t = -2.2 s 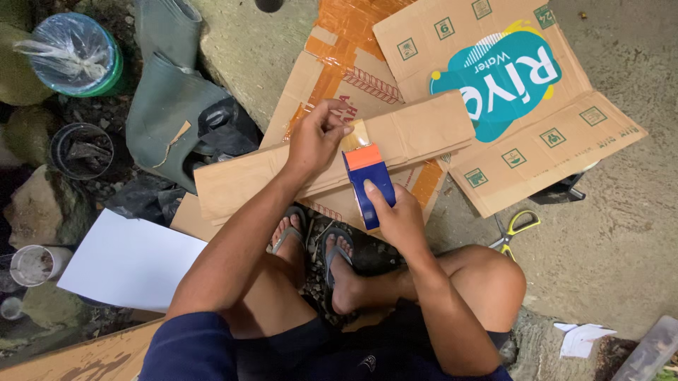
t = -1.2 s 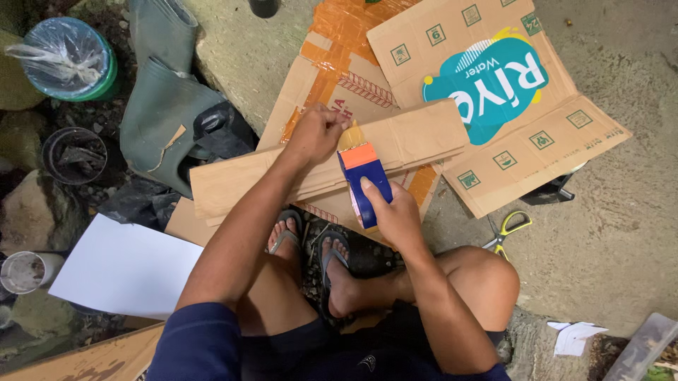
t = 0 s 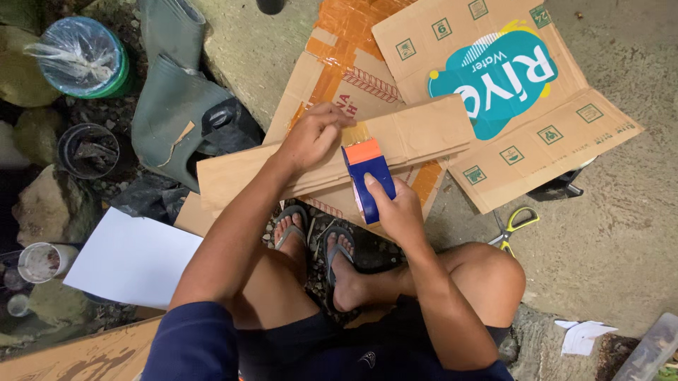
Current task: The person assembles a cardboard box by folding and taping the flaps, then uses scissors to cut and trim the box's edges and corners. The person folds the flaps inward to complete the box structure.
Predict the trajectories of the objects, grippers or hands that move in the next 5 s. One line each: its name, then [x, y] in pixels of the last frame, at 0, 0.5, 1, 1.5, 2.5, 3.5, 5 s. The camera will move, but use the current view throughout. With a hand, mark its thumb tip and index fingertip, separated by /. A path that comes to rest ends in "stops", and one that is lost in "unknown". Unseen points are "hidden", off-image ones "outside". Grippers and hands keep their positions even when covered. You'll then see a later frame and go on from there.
blue and orange tape dispenser: [369, 179] [371, 177] [379, 195] [379, 201] [378, 216] [374, 219] [372, 210]
left hand: [334, 125]/[351, 121] [349, 192]/[336, 115] [346, 182]/[343, 112] [350, 182]/[359, 128] [354, 179]/[379, 144] [339, 186]/[379, 148] [363, 177]/[364, 126]
right hand: [369, 177]/[366, 187] [369, 177]/[368, 186] [376, 197]/[376, 205] [373, 205]/[372, 213] [372, 224]/[368, 225] [371, 222]/[364, 224] [365, 208]/[366, 214]

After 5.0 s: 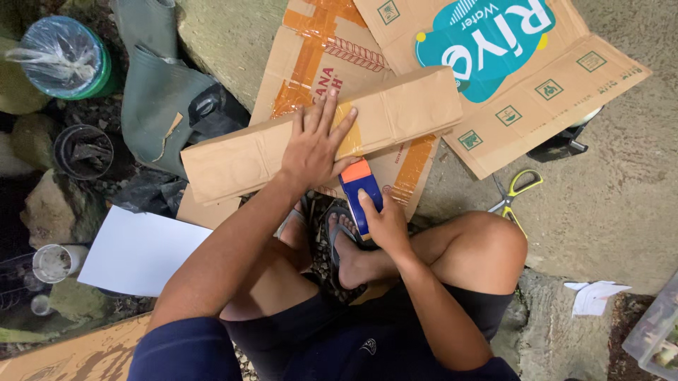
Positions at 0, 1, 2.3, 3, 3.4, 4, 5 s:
long folded cardboard box: [323, 134] [322, 132] [321, 116] [321, 116] [321, 116] [318, 117] [352, 81]
blue and orange tape dispenser: [361, 194] [366, 209] [571, 207] stops
left hand: [358, 160]/[354, 106] [350, 157]/[348, 94] [378, 247]/[399, 248] outside [116, 363]/[208, 336] [320, 154]/[296, 88] [330, 141]/[301, 59]
right hand: [362, 192]/[365, 198] [372, 200]/[367, 200] [543, 209]/[563, 224] [570, 184]/[595, 178] [384, 158]/[374, 83] [345, 146]/[314, 106] [368, 125]/[350, 37]

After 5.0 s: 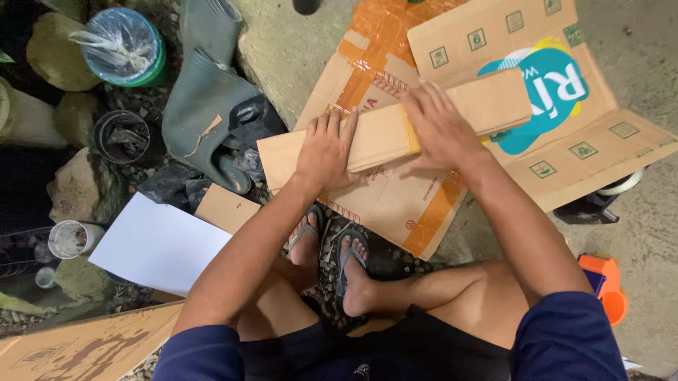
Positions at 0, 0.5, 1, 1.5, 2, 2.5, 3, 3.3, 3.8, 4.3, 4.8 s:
blue and orange tape dispenser: [602, 288] [602, 288] [602, 288] [602, 288] [602, 288] [602, 288] [578, 274] [593, 280] [412, 235] [389, 229] [376, 176]
left hand: [362, 182]/[351, 105] [372, 178]/[359, 105] [374, 178]/[364, 111] [367, 174]/[369, 114] [371, 177]/[369, 114] [376, 185]/[374, 109] [413, 192]/[427, 162] [413, 221]/[421, 201] [403, 184]/[414, 200] [386, 189]/[384, 190] [358, 100]/[350, 100]
right hand: [401, 173]/[400, 92] [381, 171]/[371, 110] [385, 172]/[374, 115] [389, 168]/[373, 113] [381, 173]/[372, 112] [562, 226]/[601, 212] [560, 275]/[585, 291] [575, 280]/[587, 294] [415, 261]/[421, 253] [393, 244]/[397, 234] [379, 180]/[377, 186]

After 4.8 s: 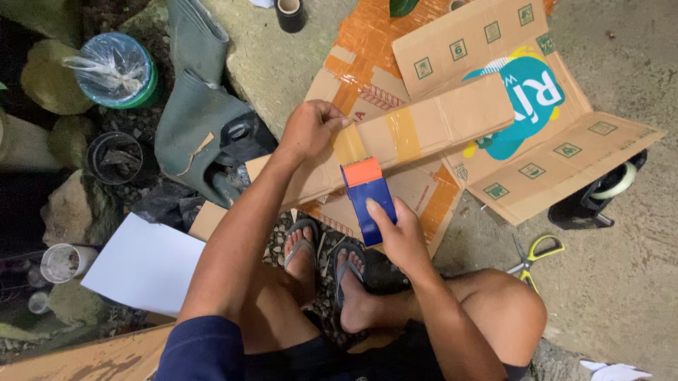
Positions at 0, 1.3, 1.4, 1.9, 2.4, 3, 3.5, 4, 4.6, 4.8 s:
long folded cardboard box: [381, 141] [382, 133] [383, 133] [386, 138] [387, 136] [387, 139] [386, 139] [384, 137] [368, 135] [366, 131]
blue and orange tape dispenser: [369, 198] [368, 189] [366, 189] [372, 212] [377, 222] [373, 213] [374, 218] [376, 236] [497, 270] [590, 259]
left hand: [347, 123]/[339, 122] [343, 190]/[337, 121] [341, 189]/[339, 120] [345, 190]/[339, 123] [340, 188]/[340, 121] [369, 184]/[366, 133] [367, 184]/[365, 131] [362, 178]/[361, 120] [361, 167]/[354, 101] [361, 162]/[359, 94]
right hand: [371, 203]/[370, 208] [371, 190]/[367, 197] [371, 190]/[371, 199] [376, 215]/[380, 221] [381, 224]/[385, 232] [377, 208]/[377, 215] [377, 214]/[381, 223] [377, 221]/[372, 232] [512, 283]/[499, 275] [577, 274]/[582, 278]

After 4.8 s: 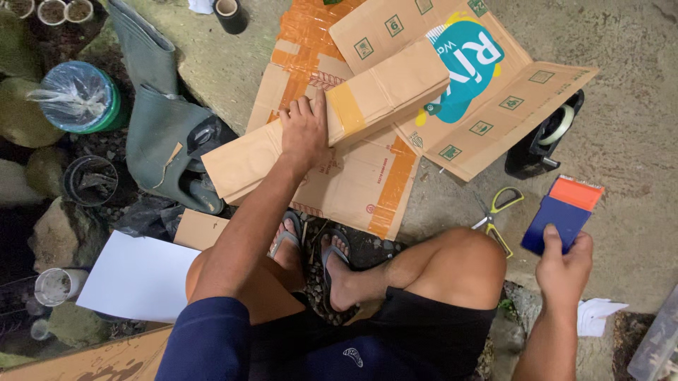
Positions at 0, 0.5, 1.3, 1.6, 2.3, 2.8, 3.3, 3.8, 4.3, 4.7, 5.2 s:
long folded cardboard box: [327, 121] [282, 123] [292, 229] [314, 223] [360, 115] [412, 246] [397, 257] [400, 239] [323, 180] [343, 248] [350, 273]
left hand: [330, 152]/[316, 87] [278, 159]/[266, 91] [253, 179]/[182, 146] [243, 189]/[226, 192] [336, 250]/[290, 161] [327, 237]/[299, 154] [327, 205]/[316, 167] [329, 220]/[325, 175] [301, 200]/[337, 174] [242, 208]/[291, 170] [276, 239]/[328, 219]
right hand: [549, 231]/[556, 235] [549, 217]/[586, 223] [445, 322]/[400, 238] [474, 242]/[386, 208] [371, 246]/[377, 177] [430, 274]/[420, 202] [455, 300]/[446, 209] [410, 271]/[418, 170] [415, 231]/[385, 146] [472, 326]/[387, 209] [374, 308]/[357, 230]

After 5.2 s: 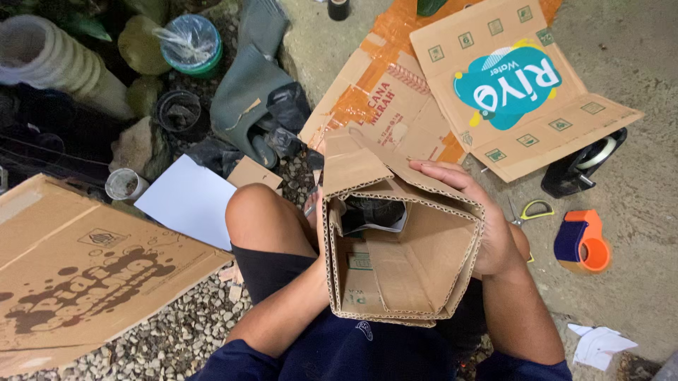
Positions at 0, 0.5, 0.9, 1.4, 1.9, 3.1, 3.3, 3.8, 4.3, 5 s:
long folded cardboard box: [394, 228] [367, 195] [355, 181] [365, 164] [401, 201] [431, 171] [438, 167] [433, 180] [427, 167] [402, 192]
left hand: [331, 194]/[375, 196] [308, 174]/[348, 160] [313, 192]/[348, 172] [309, 157]/[350, 142] [324, 149]/[368, 137] [379, 177]/[378, 154] [384, 201]/[381, 159] [385, 171]/[395, 103] [367, 202]/[381, 153] [364, 189]/[381, 126]
right hand: [425, 231]/[424, 171] [515, 232]/[435, 189] [395, 249]/[406, 175] [429, 196]/[410, 161] [463, 122]/[410, 130] [523, 153]/[471, 116] [509, 158]/[468, 125] [449, 178]/[446, 151] [402, 215]/[421, 205] [379, 253]/[391, 227]

